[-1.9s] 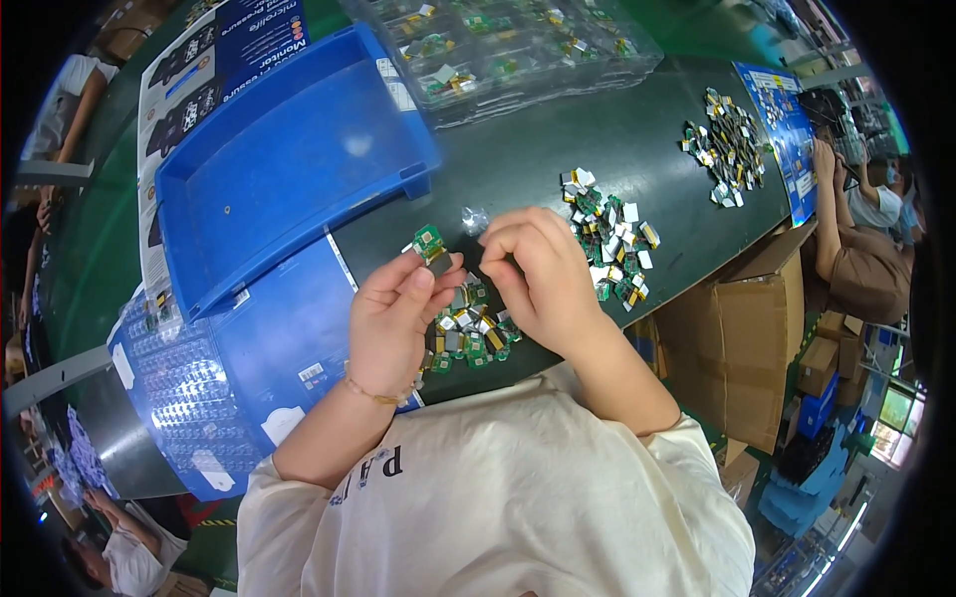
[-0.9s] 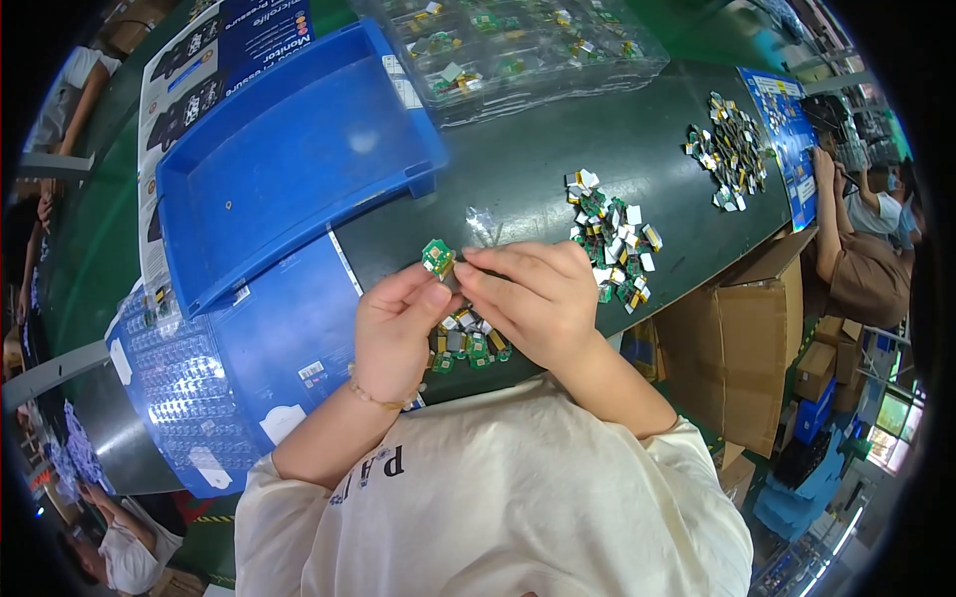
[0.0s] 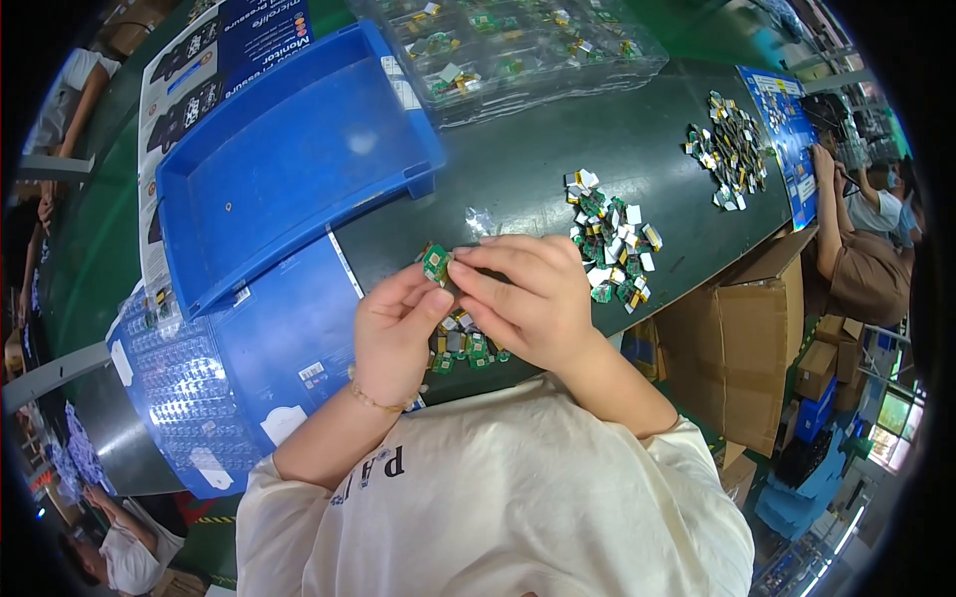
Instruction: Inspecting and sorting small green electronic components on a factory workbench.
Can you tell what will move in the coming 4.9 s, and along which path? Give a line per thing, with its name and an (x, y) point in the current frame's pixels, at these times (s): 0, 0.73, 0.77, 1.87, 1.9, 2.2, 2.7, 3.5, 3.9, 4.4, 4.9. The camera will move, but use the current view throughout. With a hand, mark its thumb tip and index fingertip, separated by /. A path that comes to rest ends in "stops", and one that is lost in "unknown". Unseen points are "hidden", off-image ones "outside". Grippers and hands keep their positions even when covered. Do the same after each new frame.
small green circuit board with metal tab: hidden hidden hidden hidden hidden hidden hidden (537, 241) (467, 283) (462, 288) (415, 244)
left hand: (442, 292)/(448, 260) (442, 293)/(447, 259) (442, 296)/(448, 262) (485, 334)/(479, 324) (484, 326)/(478, 316) (469, 310)/(467, 304) (473, 315)/(478, 315) (486, 342)/(503, 332) (463, 310)/(466, 301) (464, 319)/(466, 307) (424, 274)/(416, 237)
right hand: (475, 299)/(463, 272) (476, 295)/(472, 266) (476, 293)/(474, 268) (579, 193)/(582, 178) (602, 194)/(603, 183) (623, 228)/(622, 207) (621, 234)/(612, 217) (562, 252)/(560, 229) (482, 293)/(472, 272) (479, 299)/(474, 279) (469, 248)/(477, 240)

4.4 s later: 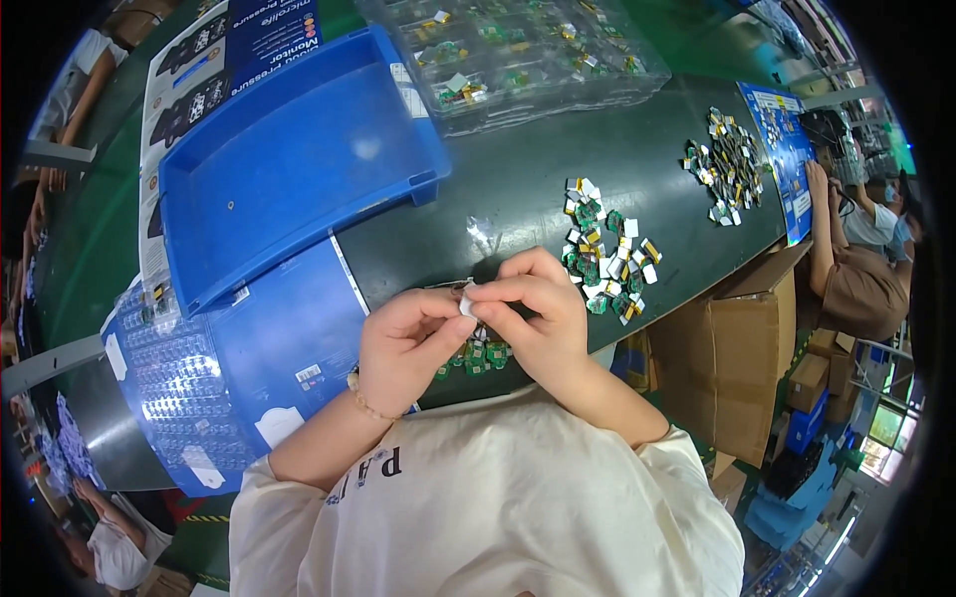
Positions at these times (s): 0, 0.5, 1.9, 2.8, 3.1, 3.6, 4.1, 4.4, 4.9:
small green circuit board with metal tab: (462, 296) (417, 251) (482, 291) (496, 310) (503, 314) (493, 301) (489, 299) stops
left hand: (462, 326)/(464, 314) (425, 281)/(417, 244) (459, 307)/(471, 276) (475, 323)/(481, 291) (474, 322)/(488, 308) (461, 307)/(481, 296) (458, 300)/(480, 293) stops
right hand: (478, 307)/(473, 288) (471, 258)/(479, 249) (505, 302)/(504, 283) (505, 320)/(510, 309) (502, 331)/(511, 320) (490, 316)/(511, 309) (488, 310)/(508, 307) stops

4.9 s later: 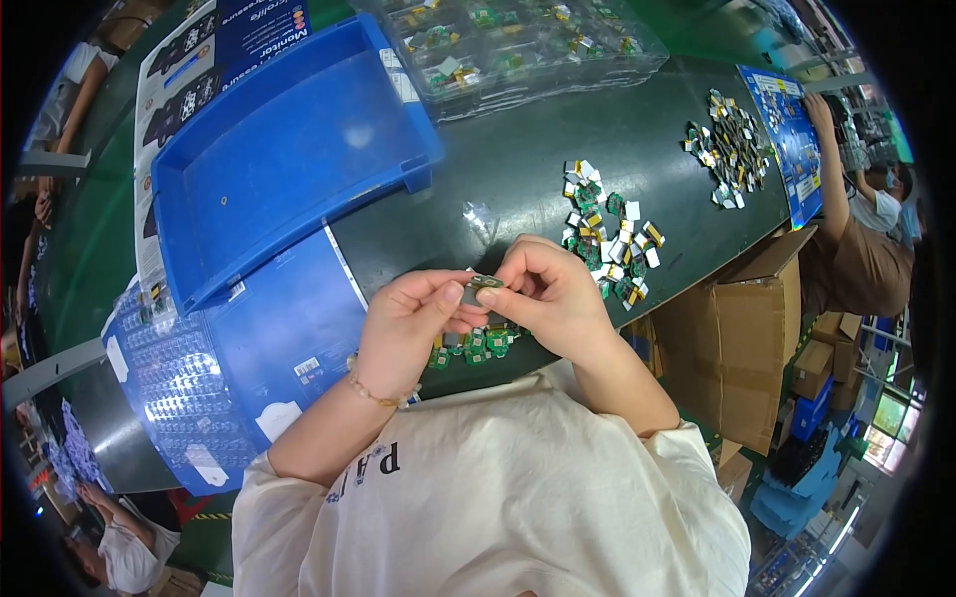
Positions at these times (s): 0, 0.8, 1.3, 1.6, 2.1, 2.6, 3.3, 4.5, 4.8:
small green circuit board with metal tab: (482, 285) (468, 267) (473, 268) (467, 269) (445, 249) (435, 252) (443, 268) (429, 285) (428, 292)
left hand: (453, 286)/(472, 277) (444, 287)/(462, 270) (453, 299)/(460, 273) (451, 294)/(457, 264) (427, 278)/(443, 256) (433, 281)/(445, 248) (448, 297)/(448, 263) (441, 291)/(438, 240) (426, 298)/(451, 258)
right hand: (482, 296)/(506, 293) (483, 283)/(490, 263) (488, 277)/(496, 271) (487, 282)/(494, 278) (474, 286)/(469, 258) (472, 292)/(462, 257) (470, 292)/(472, 272) (453, 284)/(462, 282) (489, 210)/(493, 205)

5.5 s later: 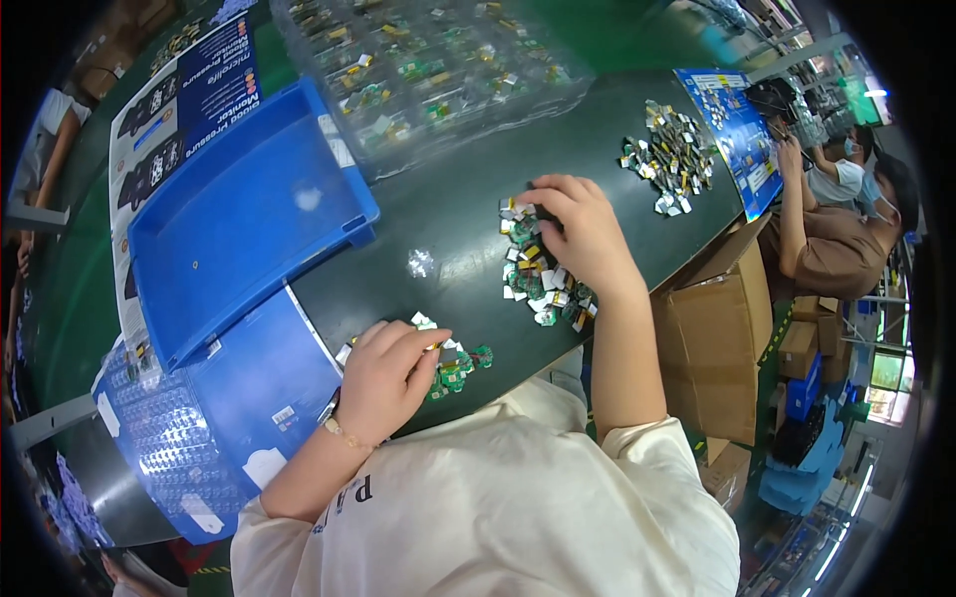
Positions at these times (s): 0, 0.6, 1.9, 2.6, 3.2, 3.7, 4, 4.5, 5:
small green circuit board with metal tab: hidden (493, 211) (395, 296) (404, 303) (391, 293) (413, 309) (416, 318) (426, 326) (421, 338)
left hand: (430, 353)/(442, 336) (418, 346)/(428, 331) (386, 323)/(403, 303) (386, 324)/(399, 306) (372, 319)/(390, 302) (397, 331)/(402, 310) (404, 333)/(405, 311) (410, 335)/(411, 318) (393, 326)/(404, 320)
right hand: (548, 221)/(529, 201) (510, 221)/(501, 203) (404, 335)/(410, 323) (444, 351)/(415, 332) (384, 250)/(362, 226) (438, 316)/(445, 306) (429, 325)/(412, 301) (435, 337)/(420, 313) (440, 350)/(443, 341)

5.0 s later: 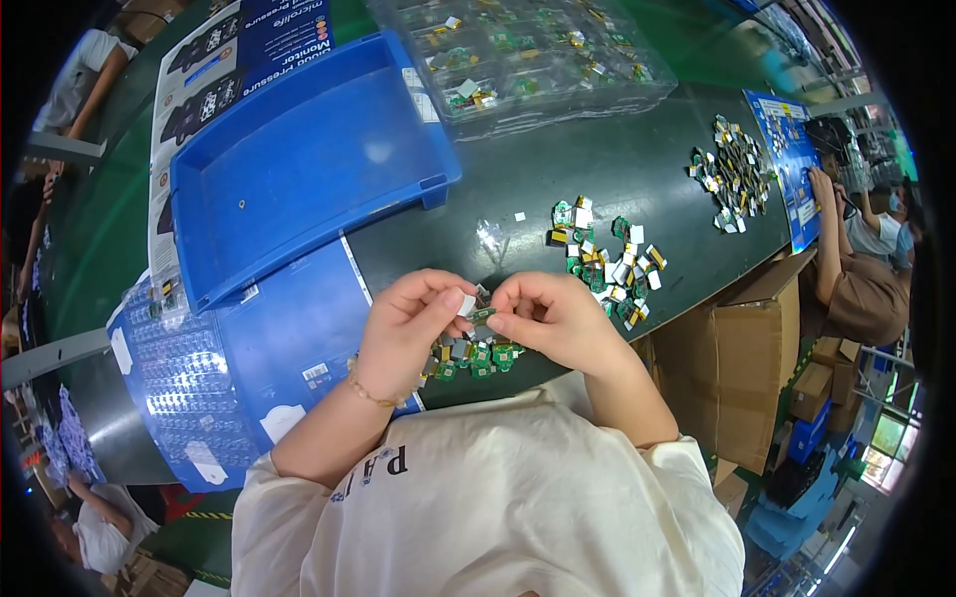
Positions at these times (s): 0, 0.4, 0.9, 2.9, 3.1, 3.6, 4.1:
small green circuit board with metal tab: (478, 312) (495, 309) (496, 306) (478, 289) (466, 273) (472, 281) (451, 261)
left hand: (452, 294)/(463, 290) (469, 306)/(476, 297) (465, 307)/(478, 304) (459, 308)/(473, 305) (452, 298)/(463, 287) (458, 309)/(465, 292) (444, 288)/(453, 267)
right hand: (495, 326)/(499, 317) (493, 324)/(504, 305) (487, 328)/(501, 311) (478, 313)/(496, 298) (480, 297)/(491, 288) (493, 292)/(501, 285) (495, 295)/(505, 290)

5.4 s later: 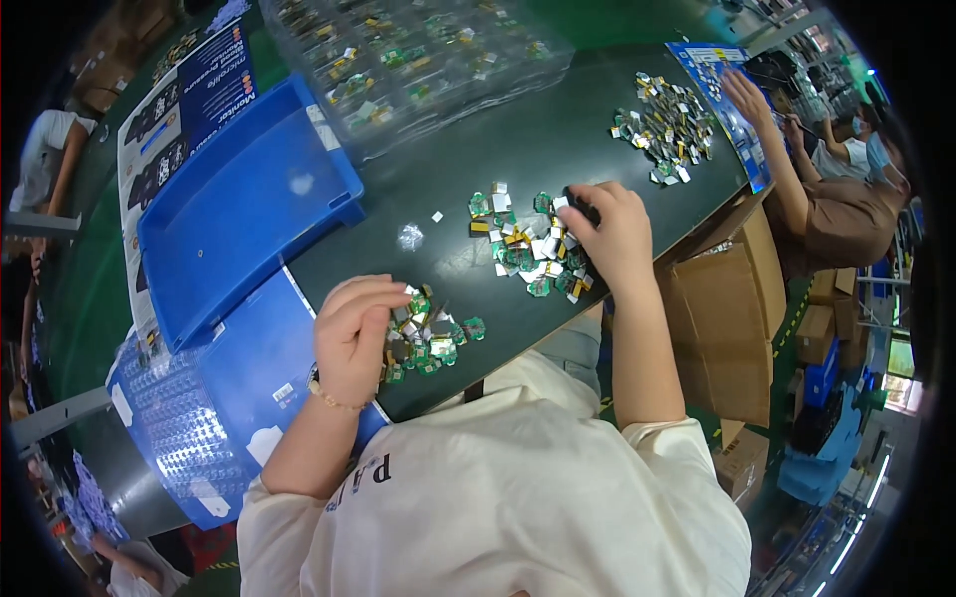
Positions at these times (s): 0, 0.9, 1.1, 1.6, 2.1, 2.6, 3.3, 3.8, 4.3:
small green circuit board with metal tab: (548, 203) (566, 200) (553, 191) (390, 270) (367, 277) (349, 259) (409, 294) (441, 315) (430, 315)
left hand: (388, 306)/(403, 303) (370, 304)/(394, 318) (371, 306)/(397, 318) (406, 317)/(405, 282) (388, 303)/(382, 299) (363, 283)/(360, 263) (421, 323)/(412, 286) (428, 335)/(436, 310) (421, 334)/(425, 322)
right hand: (576, 208)/(579, 191) (579, 220)/(582, 208) (571, 208)/(576, 203) (412, 283)/(414, 274) (395, 290)/(388, 276) (379, 254)/(377, 244) (438, 282)/(397, 277) (462, 322)/(462, 312) (446, 326)/(451, 315)

